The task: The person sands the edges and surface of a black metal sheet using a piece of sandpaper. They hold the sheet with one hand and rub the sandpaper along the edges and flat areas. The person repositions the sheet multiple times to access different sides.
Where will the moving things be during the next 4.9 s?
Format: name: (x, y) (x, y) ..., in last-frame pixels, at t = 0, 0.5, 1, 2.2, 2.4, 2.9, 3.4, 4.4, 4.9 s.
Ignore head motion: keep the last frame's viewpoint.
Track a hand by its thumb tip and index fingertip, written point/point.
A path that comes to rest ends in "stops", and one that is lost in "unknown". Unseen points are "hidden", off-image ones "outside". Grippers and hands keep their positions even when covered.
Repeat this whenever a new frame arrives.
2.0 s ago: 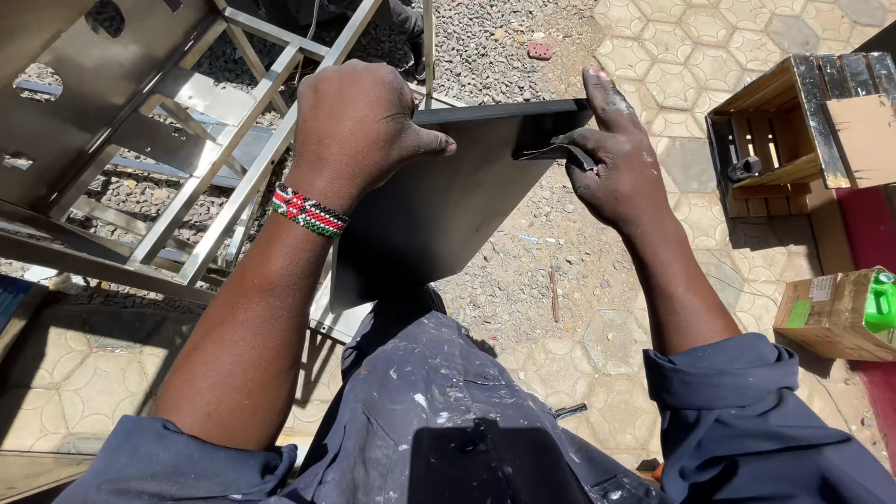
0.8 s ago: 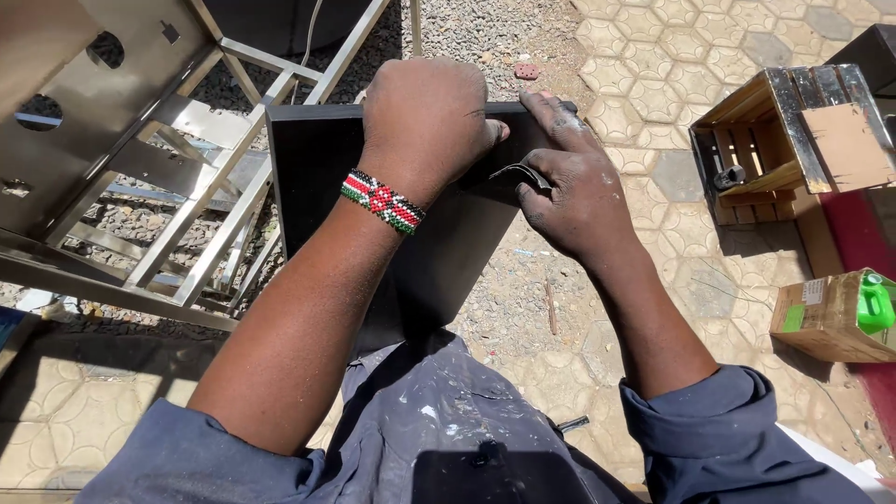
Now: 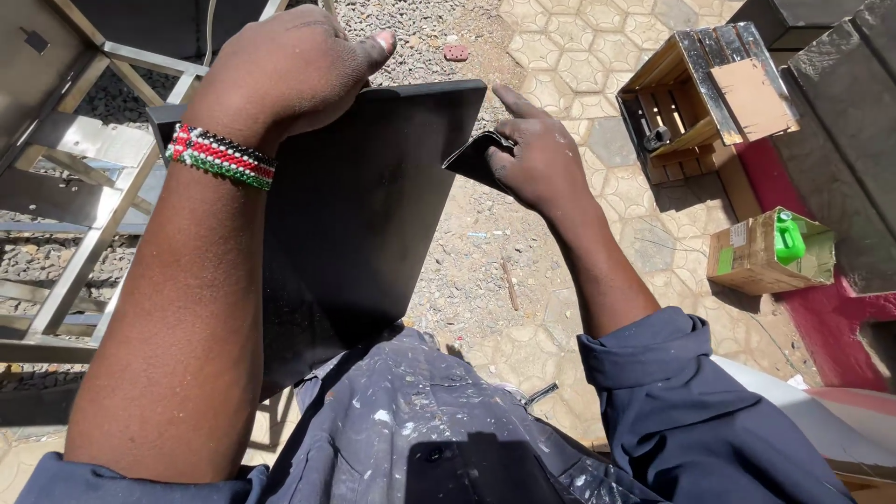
black metal sheet: (325, 224) (346, 211) (354, 212) (370, 206) (374, 212) (369, 210) (370, 214) (324, 225) (298, 239)
folded piece of sandpaper: (479, 160) (516, 89) (450, 103) (455, 120) (478, 108) (509, 115) (442, 116) (445, 232) (425, 203)
left hand: (391, 37)/(320, 58) outside/(371, 68) (374, 32)/outside outside outside/(393, 41) (461, 8)/outside (425, 31)/outside (354, 119)/(333, 112) (330, 111)/(238, 120)
right hand: (495, 154)/(494, 147) (554, 136)/(516, 73) (470, 148)/(437, 92) (461, 184)/(420, 108) (493, 152)/(466, 99) (523, 157)/(488, 104) (450, 185)/(407, 125) (439, 203)/(435, 185) (444, 196)/(418, 178)

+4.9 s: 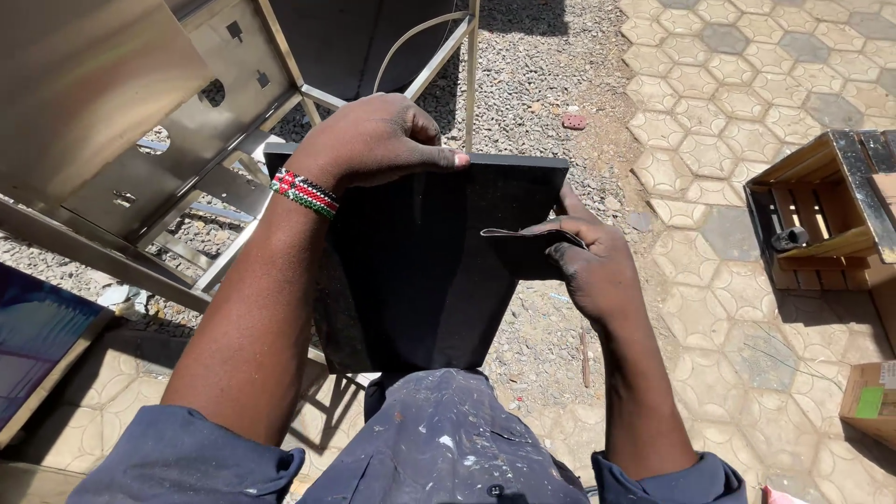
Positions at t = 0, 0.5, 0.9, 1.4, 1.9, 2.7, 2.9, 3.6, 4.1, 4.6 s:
black metal sheet: (416, 259) (404, 259) (393, 263) (396, 251) (387, 247) (400, 235) (398, 243) (406, 239) stops
folded piece of sandpaper: (529, 252) (516, 248) (521, 262) (500, 256) (559, 263) (529, 252) (536, 239) (546, 231) (551, 209) (549, 189)
left hand: (469, 161)/(398, 157) (493, 182)/(529, 168) (541, 189)/(510, 174) (530, 168)/(491, 164) (501, 168)/(480, 159) (511, 187)/(504, 183) (510, 189)/(502, 182) (524, 195)/(517, 184) (528, 191)/(520, 180) (519, 191)/(510, 181)
right hand: (548, 249)/(528, 228) (515, 246)/(498, 222) (515, 265)/(501, 251) (492, 258)/(481, 247) (569, 267)/(564, 242) (534, 237)/(519, 223) (542, 233)/(529, 212) (553, 217)/(540, 199) (560, 195)/(549, 173) (558, 185)/(544, 171)

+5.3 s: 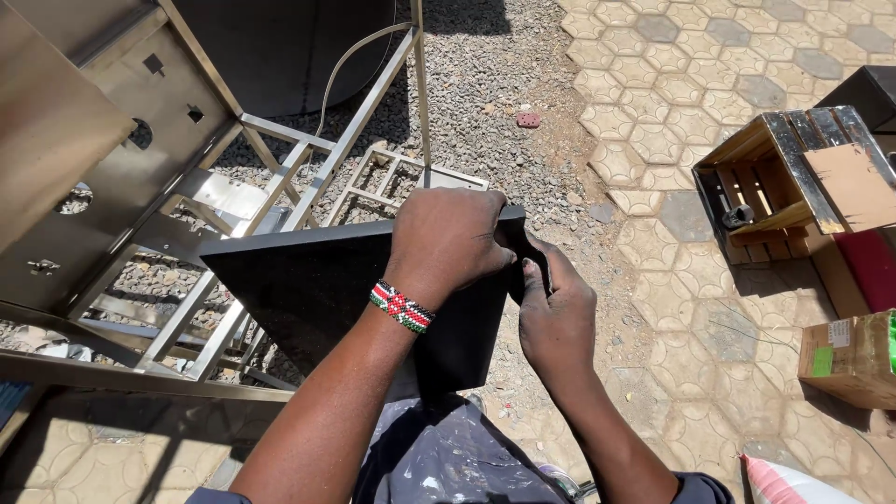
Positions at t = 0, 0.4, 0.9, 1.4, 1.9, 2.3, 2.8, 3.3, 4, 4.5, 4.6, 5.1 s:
folded piece of sandpaper: (526, 259) (511, 305) (533, 255) (522, 290) (535, 272) (528, 301) (531, 256) (506, 281) (492, 217) (481, 344) (493, 337) (449, 310)
left hand: (495, 241)/(492, 219) (486, 242)/(484, 219) (503, 252)/(499, 222) (501, 254)/(500, 209) (516, 260)/(511, 224) (522, 259)/(505, 230) (509, 249)/(506, 216) (489, 247)/(486, 210) (480, 245)/(461, 202) (452, 238)/(430, 194) (447, 238)/(429, 191) (469, 250)/(458, 201)
right hand: (532, 253)/(517, 242) (516, 294)/(501, 283) (546, 254)/(532, 233) (526, 278)/(510, 266) (544, 273)/(529, 256) (535, 303)/(519, 287) (536, 236)/(517, 231) (512, 270)/(494, 265) (497, 221)/(485, 195) (491, 353)/(472, 333) (507, 359)/(487, 335) (471, 301)/(446, 287)

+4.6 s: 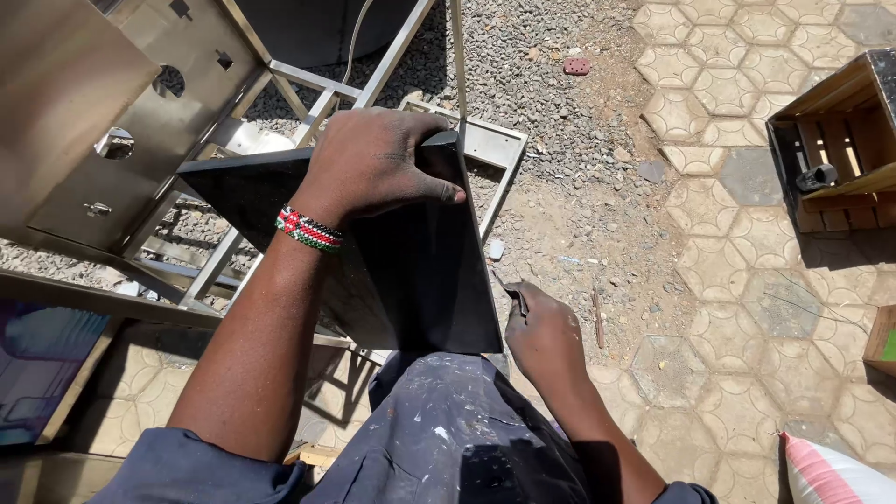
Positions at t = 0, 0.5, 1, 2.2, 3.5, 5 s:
black metal sheet: (375, 245) (394, 255) (394, 255) (387, 263) (401, 244) (386, 248)
folded piece of sandpaper: (511, 297) (453, 265) (565, 228) (519, 248) (517, 215) (549, 190)
left hand: (459, 190)/(444, 138) (482, 204)/(474, 150) (517, 208)/(495, 160) (509, 238)/(483, 194) (496, 226)/(482, 182) (526, 203)/(496, 179)
right hand: (524, 319)/(505, 295) (475, 256)/(451, 242) (584, 227)/(580, 208) (519, 229)/(517, 222) (515, 197)/(509, 181) (551, 204)/(546, 160)

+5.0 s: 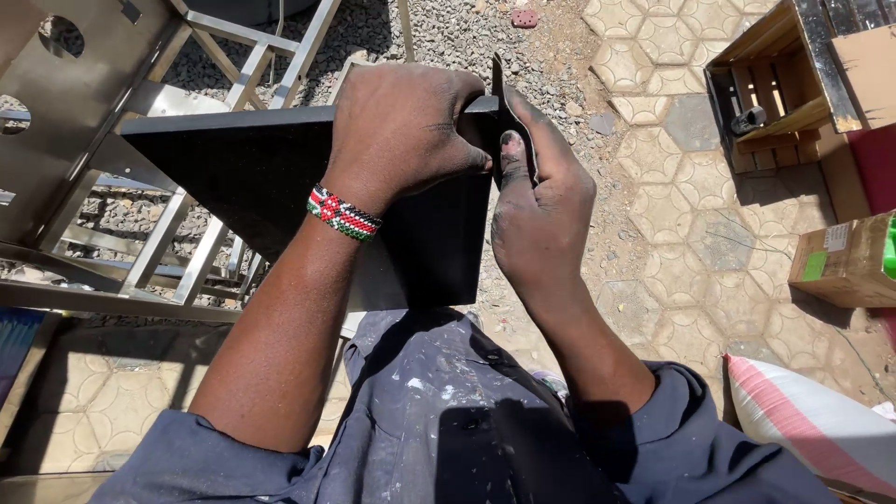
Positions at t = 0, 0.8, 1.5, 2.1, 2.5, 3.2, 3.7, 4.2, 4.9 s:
black metal sheet: (343, 203) (338, 261) (445, 308) (397, 318) (422, 293) (441, 282) (439, 279) (425, 275) (431, 274)
folded piece of sandpaper: (510, 123) (462, 289) (423, 344) (466, 286) (468, 290) (566, 213) (516, 215) (517, 213) (490, 222)
left hand: (487, 143)/(453, 120) (475, 187)/(453, 158) (411, 286)/(380, 279) (364, 295)/(349, 285) (409, 251)/(404, 257) (441, 245)/(435, 249) (434, 259)/(435, 260) (412, 253)/(398, 199) (423, 261)/(407, 202)
right hand: (513, 139)/(504, 91) (448, 280)/(446, 267) (420, 335)/(423, 324) (475, 274)/(477, 272) (475, 271)/(489, 273) (605, 197)/(601, 198) (531, 244)/(504, 209) (537, 237)/(505, 211) (498, 238)/(473, 221)

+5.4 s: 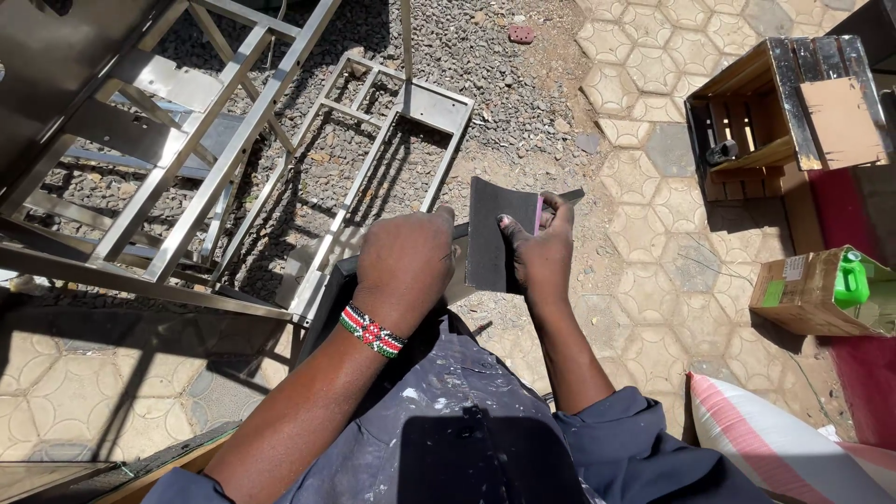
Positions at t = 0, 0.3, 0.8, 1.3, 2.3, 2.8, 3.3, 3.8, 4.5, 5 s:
folded piece of sandpaper: (501, 238) (494, 227) (497, 236) (511, 248) (515, 214) (497, 223) (488, 227) (515, 215) (500, 220) (534, 232)
left hand: (438, 242)/(440, 227) (435, 235)/(436, 244) (421, 229)/(415, 236) (424, 238)/(419, 244) (422, 247)/(416, 240) (415, 245)/(406, 251) (423, 251)/(411, 256) (412, 243)/(404, 251) (414, 242)/(408, 245) (409, 251)/(401, 252)
right hand: (504, 219)/(544, 198) (460, 238)/(500, 218) (521, 231)/(531, 205) (530, 239)/(536, 230) (534, 254)/(506, 208) (523, 251)/(492, 220) (509, 255)/(482, 225) (539, 244)/(509, 210) (523, 247)/(492, 211) (564, 258)/(534, 232)

